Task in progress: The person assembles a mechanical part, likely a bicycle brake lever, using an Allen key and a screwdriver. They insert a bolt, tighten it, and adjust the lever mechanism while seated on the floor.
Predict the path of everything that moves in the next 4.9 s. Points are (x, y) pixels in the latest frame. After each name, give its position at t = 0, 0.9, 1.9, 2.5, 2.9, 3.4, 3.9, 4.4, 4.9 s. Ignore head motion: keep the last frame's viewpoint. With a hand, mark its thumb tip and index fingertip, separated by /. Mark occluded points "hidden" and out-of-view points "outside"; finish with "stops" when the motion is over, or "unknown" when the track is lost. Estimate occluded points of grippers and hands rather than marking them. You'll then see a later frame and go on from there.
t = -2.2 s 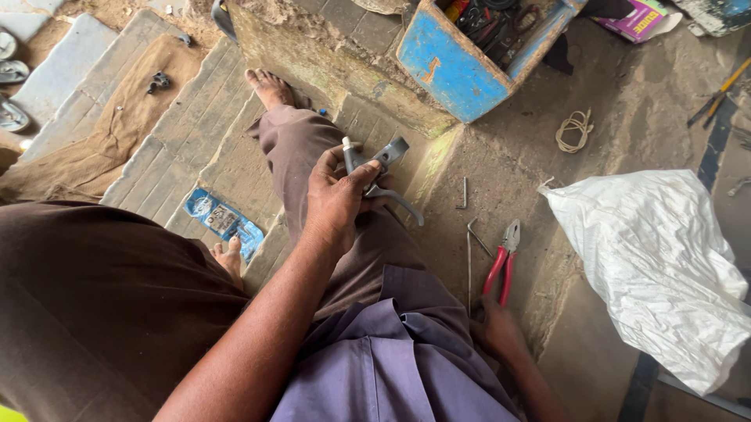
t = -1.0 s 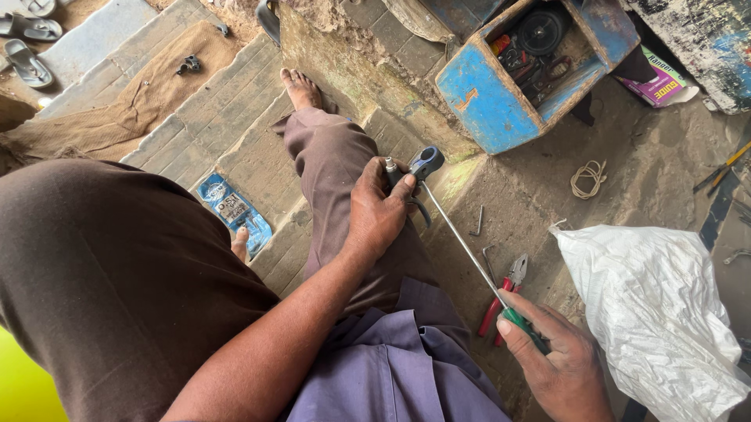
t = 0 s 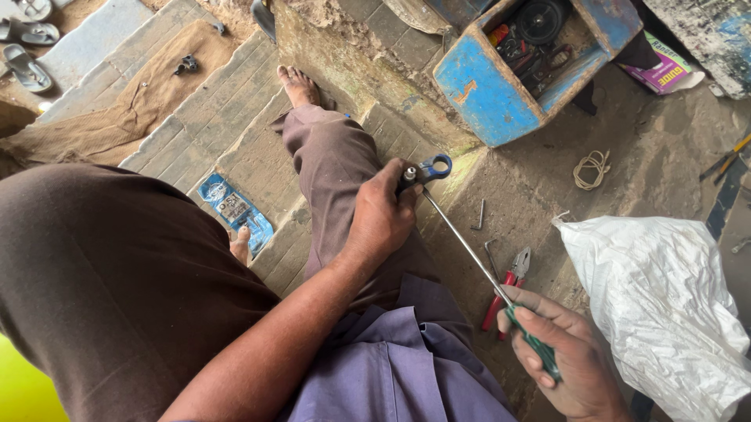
grey bicycle brake lever with ring clamp: (420, 173) (420, 174) (417, 177) (420, 178) (465, 201) (484, 244) (474, 250) (468, 252) (465, 256)
long green-handled screwdriver: (490, 281) (482, 280) (482, 284) (483, 291) (515, 238) (548, 228) (539, 226) (530, 229) (525, 232)
left hand: (418, 186)/(411, 177) (417, 189)/(415, 167) (419, 189)/(413, 173) (419, 193)/(414, 169) (444, 219)/(459, 176) (471, 246)/(494, 198) (466, 247)/(481, 236) (458, 254)/(476, 240) (459, 257)/(467, 245)
right hand: (516, 314)/(502, 292) (501, 318)/(477, 311) (511, 314)/(496, 307) (515, 312)/(483, 314) (511, 246)/(489, 245) (514, 246)/(507, 234) (501, 252)/(494, 240) (499, 254)/(490, 241) (495, 256)/(484, 243)

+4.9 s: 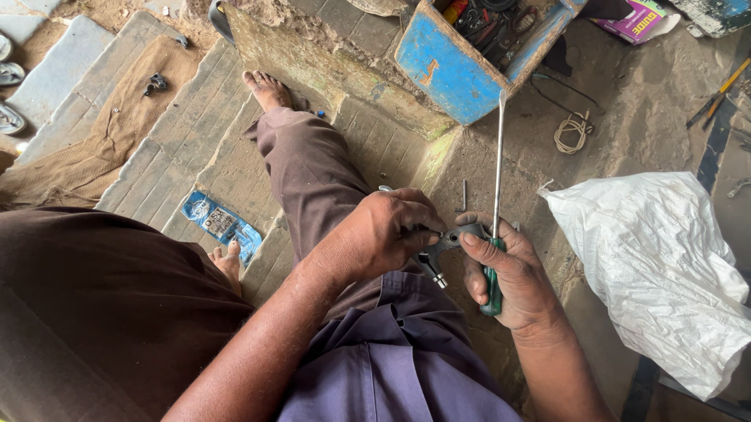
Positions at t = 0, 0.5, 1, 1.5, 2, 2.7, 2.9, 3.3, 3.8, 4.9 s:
grey bicycle brake lever with ring clamp: (440, 241) (443, 238) (445, 232) (407, 191) (347, 144) (357, 142) (363, 146) (374, 155) (365, 150) (367, 148)
long green-handled screwdriver: (496, 209) (501, 204) (500, 210) (474, 193) (459, 233) (465, 233) (463, 247) (467, 253) (466, 244) (461, 240)
left hand: (433, 244)/(440, 230) (432, 240)/(446, 223) (424, 252)/(448, 208) (420, 198)/(413, 195) (359, 153)/(353, 147) (367, 159)/(353, 141) (371, 162)/(357, 141) (373, 173)/(362, 144) (367, 171)/(356, 147) (364, 174)/(352, 152)
right hand: (469, 237)/(458, 225) (474, 231)/(465, 222) (484, 212)/(473, 220) (466, 220)/(451, 195) (477, 276)/(478, 242) (487, 275)/(487, 244) (496, 274)/(474, 261) (494, 272)/(473, 267) (497, 269)/(483, 260) (487, 267)/(478, 253)

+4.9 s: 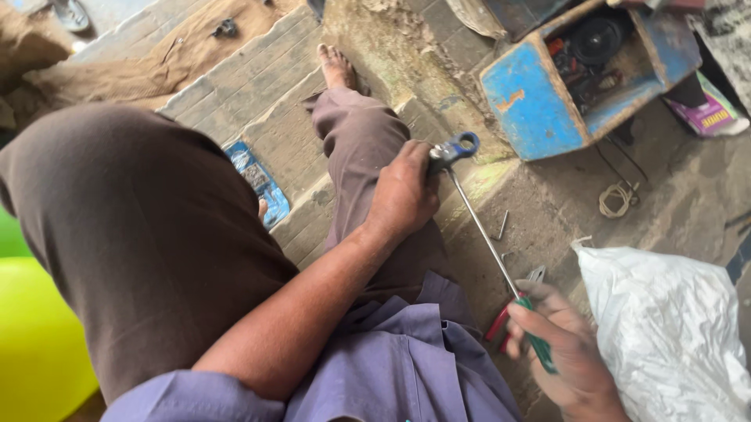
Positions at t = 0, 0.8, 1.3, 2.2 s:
grey bicycle brake lever with ring clamp: (447, 155) (445, 157) (436, 150) (527, 254)
long green-handled screwdriver: (502, 270) (496, 278) (532, 265) (600, 229)
left hand: (434, 178)/(432, 153) (435, 175)/(429, 153) (452, 167)/(439, 151) (514, 245)/(525, 230)
right hand: (522, 303)/(514, 288) (519, 310)/(505, 304) (540, 296)/(513, 298) (561, 255)/(545, 249)

